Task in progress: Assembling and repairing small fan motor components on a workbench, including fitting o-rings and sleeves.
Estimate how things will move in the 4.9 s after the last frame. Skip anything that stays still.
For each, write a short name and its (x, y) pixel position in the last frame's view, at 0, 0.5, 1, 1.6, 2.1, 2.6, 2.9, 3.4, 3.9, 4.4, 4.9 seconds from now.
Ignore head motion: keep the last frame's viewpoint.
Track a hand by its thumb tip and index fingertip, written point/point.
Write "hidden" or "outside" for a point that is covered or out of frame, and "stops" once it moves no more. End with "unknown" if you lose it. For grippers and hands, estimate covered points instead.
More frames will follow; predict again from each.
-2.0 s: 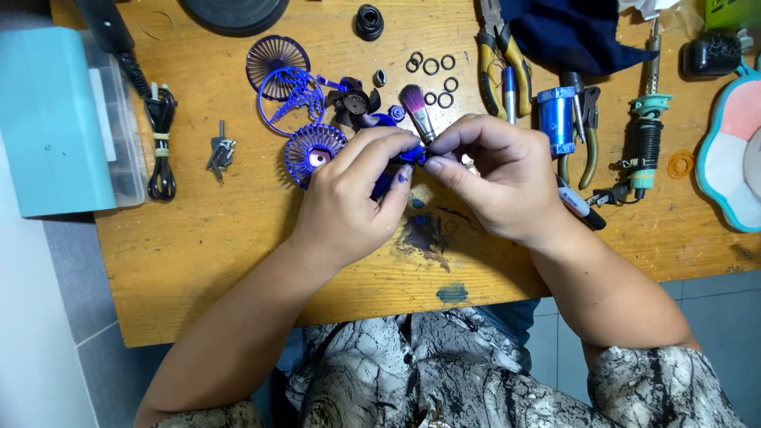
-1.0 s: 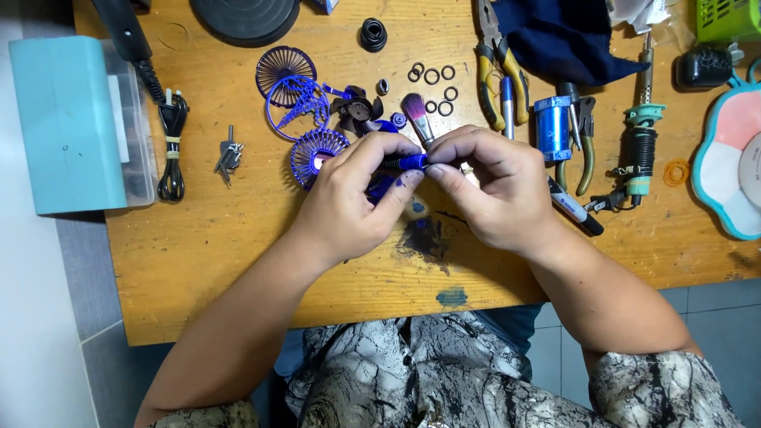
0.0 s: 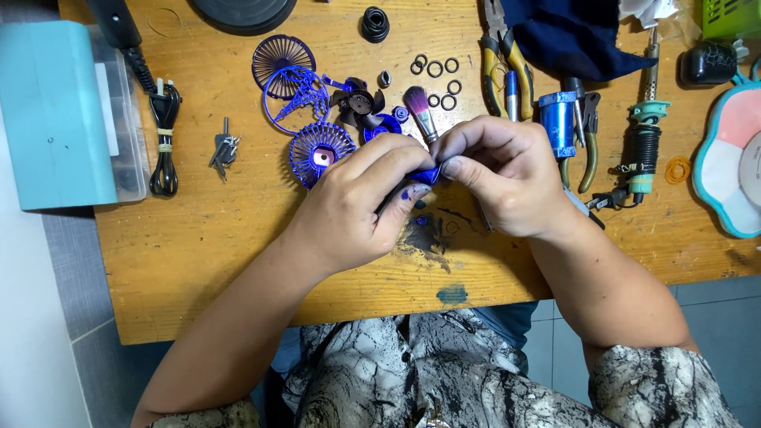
blue cylindrical sleeve with black ribbed rings: (415, 174) (417, 176) (425, 183) (427, 173) (422, 163) (424, 165) (421, 167) (436, 159) (437, 161) (434, 165) (431, 174)
left hand: (421, 180)/(435, 163) (423, 183)/(438, 164) (431, 195)/(437, 169) (427, 181)/(441, 156) (410, 169)/(426, 145) (412, 173)/(422, 144) (415, 174)/(422, 139) (414, 176)/(414, 147) (402, 171)/(410, 156) (409, 177)/(411, 157) (412, 187)/(410, 170)
right hand: (438, 160)/(442, 158) (443, 153)/(444, 153) (445, 164)/(439, 163) (460, 153)/(444, 141) (441, 169)/(439, 151) (435, 170)/(430, 155) (436, 169)/(432, 157) (450, 169)/(456, 150) (455, 168)/(457, 145) (446, 174)/(445, 155) (440, 185)/(439, 163)

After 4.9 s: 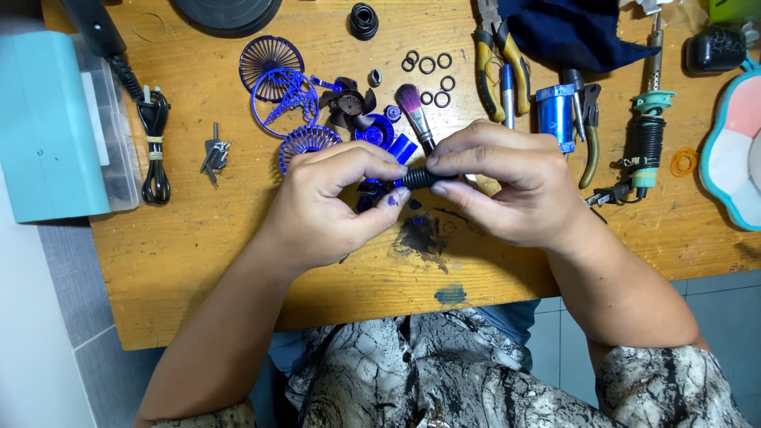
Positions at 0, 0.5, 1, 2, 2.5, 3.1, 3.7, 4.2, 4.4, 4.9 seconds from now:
blue cylindrical sleeve with black ribbed rings: (422, 178) (421, 173) (417, 158) (386, 129) (390, 152) (402, 165) (401, 176) (407, 181) stops
black rubber o-ring: (444, 61) (444, 61) (444, 61) (448, 60) (437, 151) (424, 163) (419, 171) (425, 168) (422, 170) (419, 173)
left hand: (404, 191)/(401, 175) (403, 185)/(401, 170) (404, 173)/(410, 140) (379, 141)/(395, 114) (399, 168)/(413, 129) (415, 183)/(421, 144) (413, 184)/(421, 159) (417, 187)/(425, 165) stops
right hand: (431, 190)/(430, 167) (432, 185)/(432, 167) (484, 127)/(459, 106) (453, 60)/(455, 48) (446, 149)/(442, 142) (429, 164)/(432, 156) (429, 169)/(428, 169) (434, 161)/(435, 163) (431, 165)/(431, 165) (428, 171)/(430, 168)

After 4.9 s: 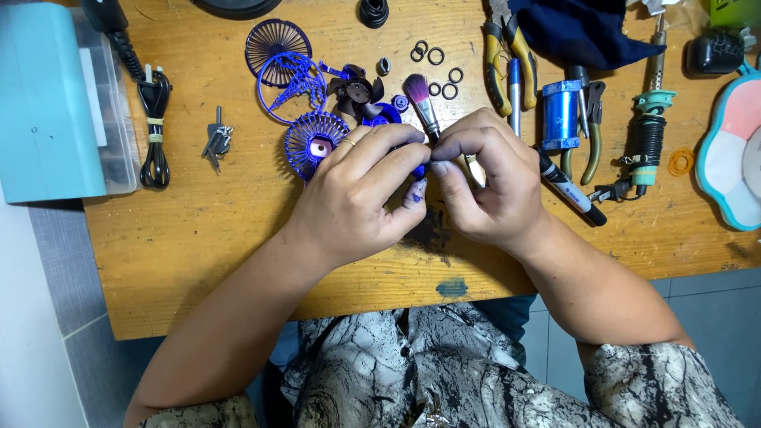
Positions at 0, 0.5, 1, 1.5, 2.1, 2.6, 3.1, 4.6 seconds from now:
blue cylindrical sleeve with black ribbed rings: (414, 170) (417, 172) (418, 169) (419, 148) (424, 150) (426, 160) (436, 144) (434, 164)
black rubber o-ring: (429, 159) (435, 165) (434, 178) (449, 145) hidden hidden hidden hidden
left hand: (422, 174)/(432, 154) (430, 181)/(435, 158) (428, 189)/(419, 149) (397, 161)/(421, 125) (401, 171)/(416, 108) (394, 183)/(429, 118) (409, 168)/(409, 122) (408, 178)/(415, 159)
right hand: (439, 157)/(440, 155) (447, 156)/(447, 156) (444, 161)/(442, 164) (455, 152)/(453, 126) (434, 176)/(445, 117) (437, 168)/(430, 141) (450, 152)/(451, 128) (450, 173)/(444, 152)

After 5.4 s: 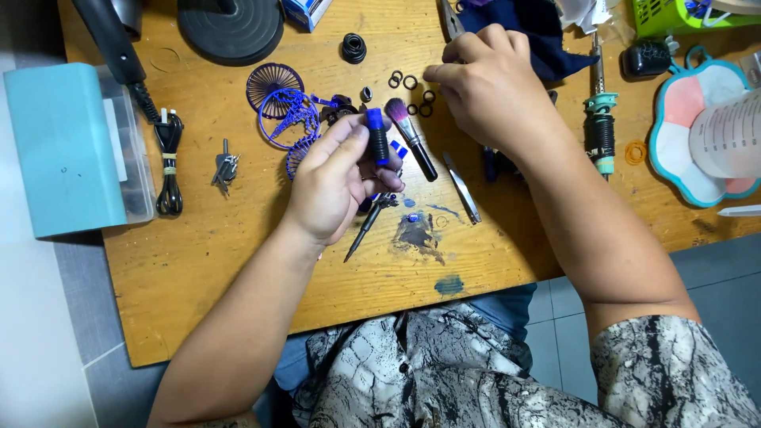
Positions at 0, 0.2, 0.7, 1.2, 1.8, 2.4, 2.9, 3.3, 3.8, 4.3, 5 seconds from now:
blue cylindrical sleeve with black ribbed rings: (378, 137) (379, 138) (389, 147) (392, 153) (398, 161) (396, 157) (398, 171) (403, 178) (404, 173) (396, 159) (400, 159)
black rubber o-ring: (413, 108) (413, 108) (417, 122) (422, 139) (419, 155) (416, 153) (424, 165) (429, 169) (425, 166) (419, 154) (419, 158)
left hand: (362, 131)/(385, 124) (363, 132)/(384, 128) (380, 143)/(396, 127) (405, 158)/(401, 134) (415, 176)/(412, 145) (407, 162)/(407, 145) (413, 179)/(415, 160) (417, 190)/(419, 169) (412, 184)/(417, 165) (410, 173)/(400, 147) (406, 164)/(408, 147)
right hand: (436, 82)/(426, 75) (434, 89)/(423, 81) (414, 113)/(419, 95) (429, 148)/(428, 136) (422, 162)/(426, 153) (421, 156)/(421, 150) (432, 164)/(435, 162) (433, 168)/(434, 168) (430, 164)/(431, 163) (427, 158)/(424, 145) (420, 165)/(424, 160)

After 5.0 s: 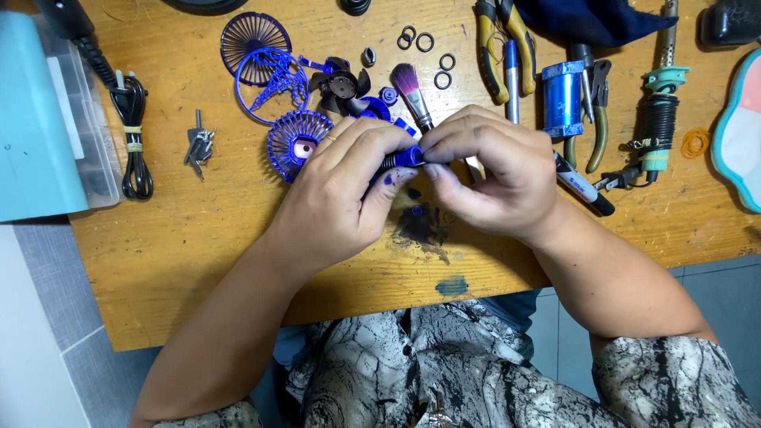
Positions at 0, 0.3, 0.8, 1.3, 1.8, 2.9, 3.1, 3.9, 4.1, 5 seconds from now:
blue cylindrical sleeve with black ribbed rings: (398, 158) (400, 159) (400, 170) (401, 181) (407, 191) (382, 173) (385, 170) (393, 174) (394, 186) (393, 210)
black rubber o-ring: (422, 159) (425, 159) (426, 170) (429, 177) (426, 181) (414, 164) (414, 171) (418, 171) (421, 186) (415, 205)
left hand: (404, 165)/(410, 143) (403, 168)/(411, 143) (404, 182)/(416, 151) (413, 194)/(418, 174) (403, 206)/(416, 187) (394, 187)/(392, 145) (402, 187)/(397, 151) (413, 186)/(400, 161) (417, 200)/(403, 174) (412, 226)/(399, 202)
right hand: (423, 165)/(429, 159) (430, 166)/(433, 155) (431, 172)/(435, 166) (437, 174)/(435, 170) (434, 174)/(431, 174) (429, 162)/(427, 146) (430, 189)/(426, 158) (427, 169)/(425, 161) (426, 183)/(438, 183) (424, 198)/(420, 195)

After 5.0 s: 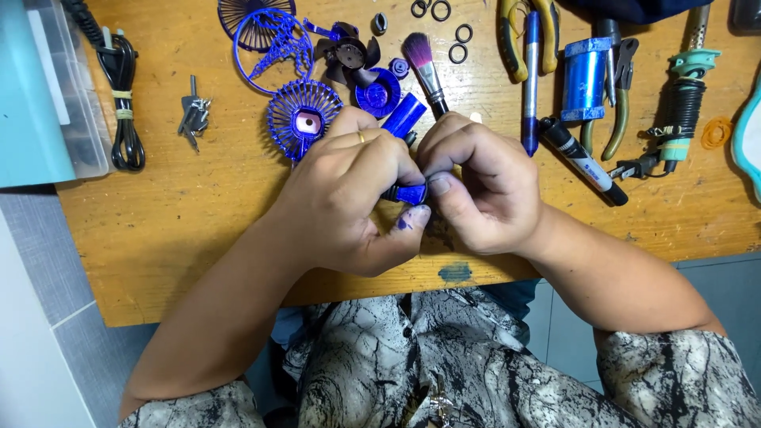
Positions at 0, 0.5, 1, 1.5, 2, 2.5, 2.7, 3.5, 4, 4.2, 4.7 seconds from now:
blue cylindrical sleeve with black ribbed rings: (403, 191) (396, 194) (401, 196) (406, 195) (405, 191) (404, 188) (405, 189) (397, 167) (413, 143) (467, 83) (454, 112)
left hand: (423, 210)/(410, 184) (410, 207)/(394, 193) (416, 207)/(402, 194) (426, 223)/(434, 174) (422, 195)/(446, 189) (418, 197)/(429, 181) (414, 199)/(423, 176) (419, 172)/(424, 118) (408, 169)/(404, 83) (367, 157)/(353, 128) (422, 153)/(390, 43)
right hand: (437, 180)/(432, 177) (428, 185)/(423, 185) (425, 184)/(429, 190) (428, 180)/(432, 189) (440, 177)/(429, 180) (433, 177)/(424, 177) (433, 179)/(428, 181) (421, 179)/(416, 155) (440, 154)/(433, 121) (493, 97)/(494, 58) (476, 132)/(483, 91)

